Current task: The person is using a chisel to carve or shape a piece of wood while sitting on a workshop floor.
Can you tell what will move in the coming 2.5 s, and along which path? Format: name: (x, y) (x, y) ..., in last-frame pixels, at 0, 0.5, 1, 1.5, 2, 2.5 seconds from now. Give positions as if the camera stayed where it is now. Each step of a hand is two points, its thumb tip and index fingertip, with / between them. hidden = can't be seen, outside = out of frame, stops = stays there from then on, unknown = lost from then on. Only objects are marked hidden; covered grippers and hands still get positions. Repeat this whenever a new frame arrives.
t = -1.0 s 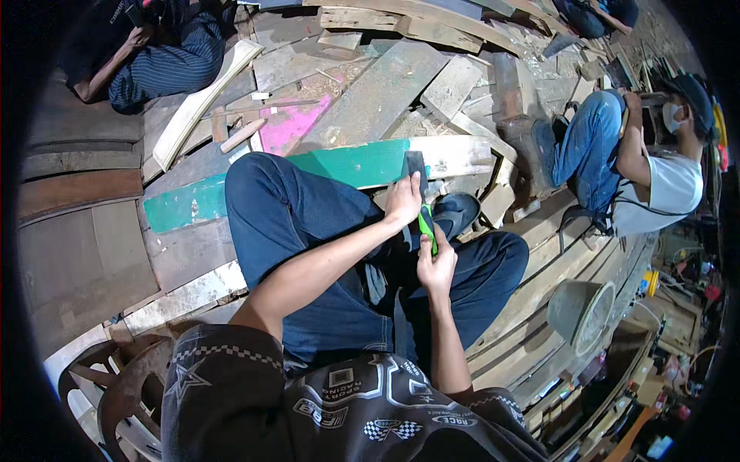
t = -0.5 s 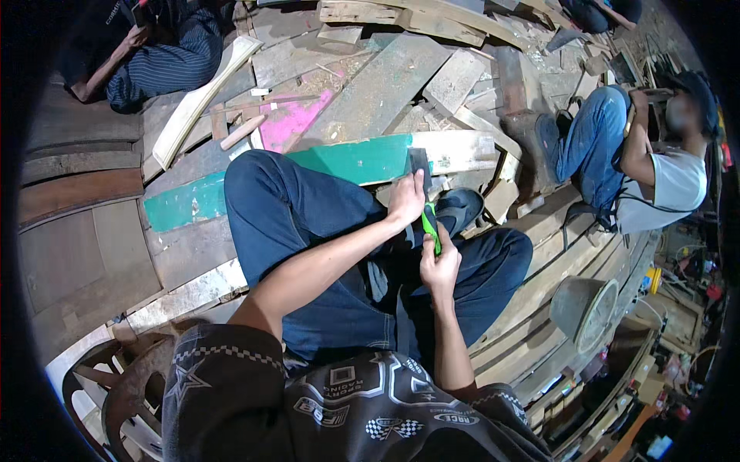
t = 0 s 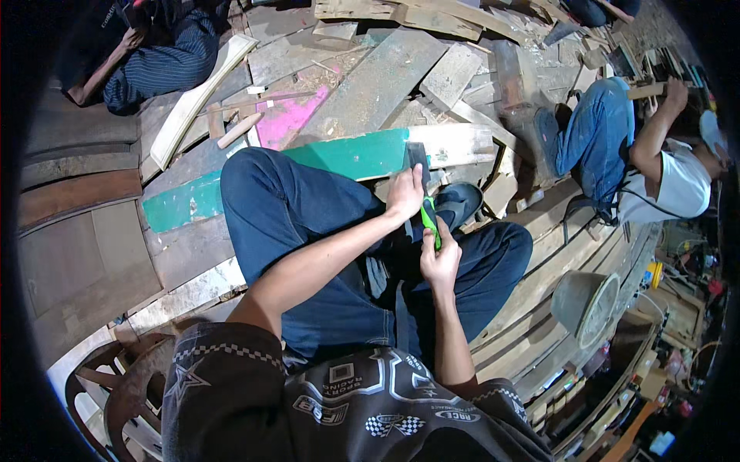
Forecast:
right hand: (430, 230)/(435, 217) (430, 220)/(435, 207) (420, 225)/(426, 210) (429, 227)/(435, 214) (426, 223)/(435, 199) (423, 230)/(433, 206)

